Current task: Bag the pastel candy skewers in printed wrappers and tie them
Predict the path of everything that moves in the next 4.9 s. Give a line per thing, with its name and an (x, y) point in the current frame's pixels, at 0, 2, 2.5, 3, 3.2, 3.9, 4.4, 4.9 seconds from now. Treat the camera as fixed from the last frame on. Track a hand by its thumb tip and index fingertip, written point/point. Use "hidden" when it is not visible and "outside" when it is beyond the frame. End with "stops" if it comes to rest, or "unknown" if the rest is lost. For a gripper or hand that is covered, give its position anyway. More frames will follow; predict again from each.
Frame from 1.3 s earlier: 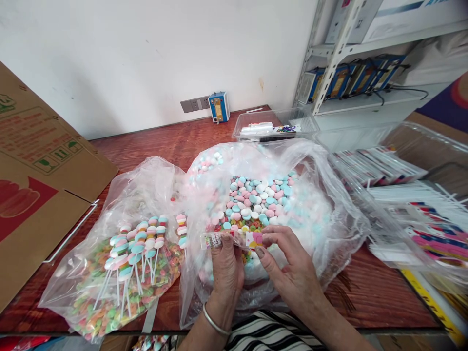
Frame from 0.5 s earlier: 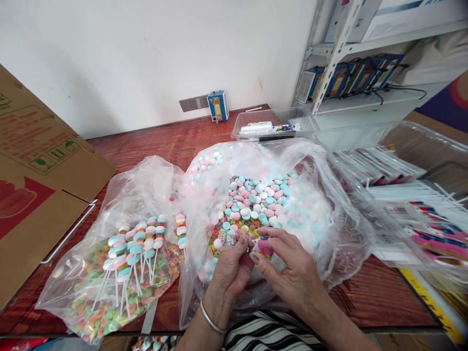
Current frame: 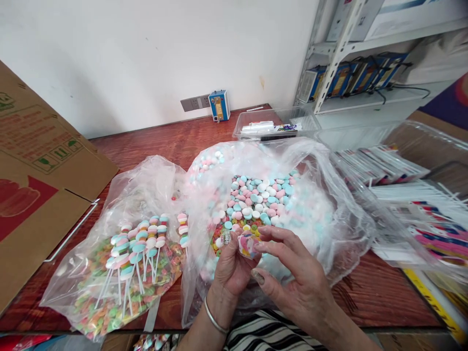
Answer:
printed candy wrapper: (242, 243) (203, 237) (207, 240) (217, 233) (223, 228) (228, 224) (230, 226) (233, 227)
pastel candy skewer: hidden hidden hidden (256, 257) (256, 254) (250, 246) (249, 247) (247, 243)
left hand: (236, 231)/(239, 231) (206, 229)/(205, 234) (210, 228)/(211, 232) (216, 217)/(217, 221) (222, 210)/(223, 218) (231, 210)/(232, 214) (226, 210)/(236, 212) (228, 211)/(239, 216)

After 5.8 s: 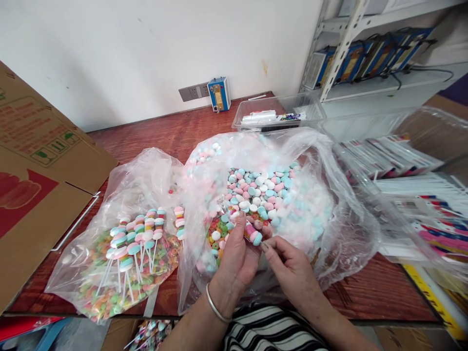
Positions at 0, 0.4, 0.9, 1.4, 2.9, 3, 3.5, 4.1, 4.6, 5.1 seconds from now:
printed candy wrapper: (238, 219) (244, 220) (243, 214) (248, 218) (235, 214) (241, 218) (258, 223) (258, 215) (265, 222) (275, 234)
pastel candy skewer: (247, 229) (248, 225) (247, 218) (251, 221) (237, 218) (244, 222) (259, 227) (259, 220) (263, 224) (272, 235)
gold twist tie: hidden hidden hidden hidden hidden hidden hidden hidden (359, 282) (278, 248)
left hand: (240, 209)/(248, 216) (250, 211)/(251, 216) (259, 220)/(264, 218) (265, 232)/(274, 225) (258, 237)/(251, 235) (262, 240)/(255, 239) (277, 250)/(271, 247) (270, 243)/(267, 241) (264, 238)/(266, 239) (257, 242)/(262, 232)
right hand: (265, 247)/(264, 259) (263, 248)/(260, 255) (267, 247)/(262, 254) (271, 242)/(269, 227) (358, 296)/(356, 308) (367, 307)/(360, 315) (333, 291)/(332, 298) (347, 299)/(347, 308) (358, 310)/(360, 325) (291, 253)/(293, 269)

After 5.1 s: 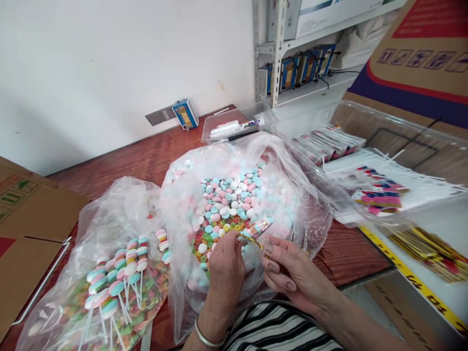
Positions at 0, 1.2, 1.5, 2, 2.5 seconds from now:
printed candy wrapper: (253, 231) (238, 217) (243, 217) (234, 217) (232, 215)
pastel candy skewer: (251, 232) (238, 220) (243, 220) (234, 220) (233, 219)
gold twist tie: (252, 242) (241, 237) (246, 237) (237, 234) (236, 233)
left hand: (239, 243)/(241, 233) (241, 233)/(242, 231) (246, 236)/(251, 234) (237, 233)/(240, 243) (238, 233)/(244, 236)
right hand: (262, 243)/(268, 257) (246, 238)/(241, 240) (246, 234)/(251, 243) (239, 237)/(240, 239) (240, 233)/(241, 242)

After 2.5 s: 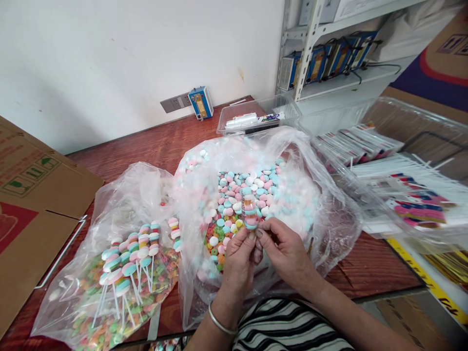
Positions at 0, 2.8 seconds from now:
left hand: (255, 231)/(261, 235) (227, 308)/(229, 292)
right hand: (259, 231)/(259, 241) (337, 241)/(327, 237)

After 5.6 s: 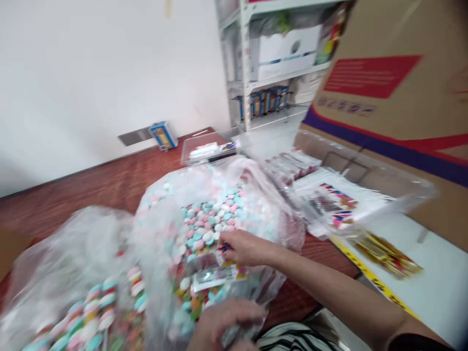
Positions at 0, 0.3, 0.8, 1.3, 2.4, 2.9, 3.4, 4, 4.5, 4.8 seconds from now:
printed candy wrapper: (214, 273) (211, 262) (209, 263) (205, 258) (202, 259) (199, 262) (199, 267) (202, 265) (185, 277) outside
printed candy wrapper: (217, 280) (224, 270) (222, 271) (219, 270) (220, 270) (218, 268) (216, 270) (219, 268) (223, 265) (222, 260)
right hand: (228, 254)/(224, 254) (227, 240)/(225, 245) (227, 244)/(226, 243) (224, 233)/(216, 233) (215, 245)/(230, 261) (218, 252)/(219, 255) (214, 267)/(212, 257) (217, 254)/(217, 261) (215, 255)/(214, 260) (125, 347)/outside

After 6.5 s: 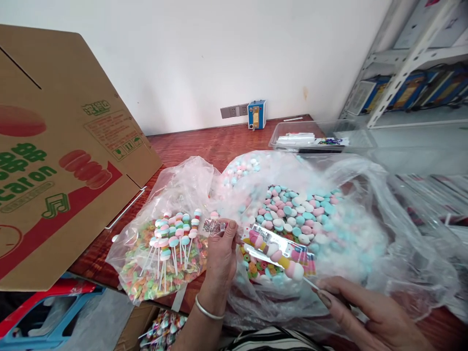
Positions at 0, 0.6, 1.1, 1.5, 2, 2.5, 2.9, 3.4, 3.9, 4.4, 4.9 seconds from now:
printed candy wrapper: (225, 230) (249, 226) (254, 225) (254, 226) (253, 224) (256, 224) (252, 226) (254, 228) (259, 227) (260, 227) (273, 223)
pastel candy skewer: (278, 255) (282, 258) (280, 256) (278, 255) (277, 250) (282, 248) (282, 250) (280, 250) (279, 252) (282, 247) (288, 248)
left hand: (237, 221)/(233, 228) (257, 216)/(255, 221) (262, 214)/(260, 217) (260, 216)/(264, 219) (262, 216)/(270, 224) (274, 224)/(280, 230) (261, 217)/(263, 217) (263, 220)/(265, 225) (277, 221)/(278, 229) (269, 216)/(269, 216) (279, 222)/(287, 224)
right hand: (324, 301)/(311, 296) (316, 286)/(306, 295) (309, 291)/(302, 291) (303, 292)/(295, 284) (299, 277)/(294, 293) (303, 268)/(299, 277) (305, 276)/(301, 281) (304, 271)/(297, 281) (298, 285)/(294, 292) (304, 278)/(302, 284) (303, 269)/(299, 284)

